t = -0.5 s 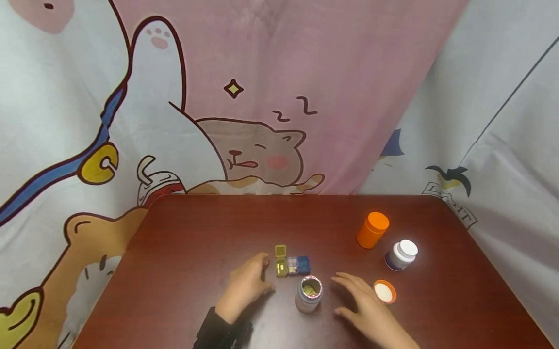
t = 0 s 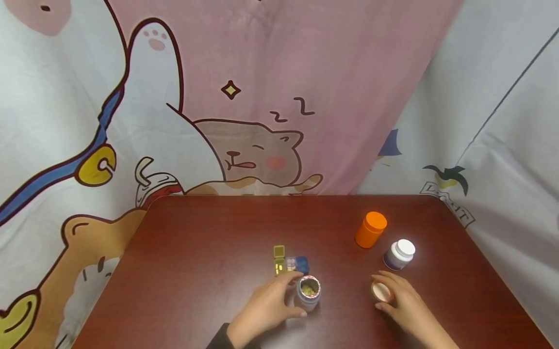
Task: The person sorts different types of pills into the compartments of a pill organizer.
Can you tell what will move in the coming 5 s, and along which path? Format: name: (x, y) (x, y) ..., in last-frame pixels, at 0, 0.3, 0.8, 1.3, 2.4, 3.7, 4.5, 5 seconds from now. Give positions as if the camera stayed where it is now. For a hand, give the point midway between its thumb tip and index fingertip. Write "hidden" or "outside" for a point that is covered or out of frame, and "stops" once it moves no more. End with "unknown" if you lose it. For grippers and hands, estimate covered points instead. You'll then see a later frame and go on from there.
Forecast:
gray bottle cap with orange rim: (382, 291) (382, 290) (363, 276) (311, 281) (309, 285) stops
right hand: (376, 295) (379, 295) (360, 278) (308, 291) (299, 286) (299, 291) (316, 279) (303, 291)

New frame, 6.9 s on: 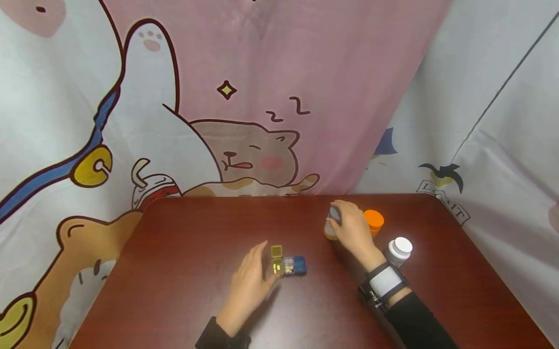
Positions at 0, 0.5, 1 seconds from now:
right hand: (330, 214) (286, 244) (277, 273)

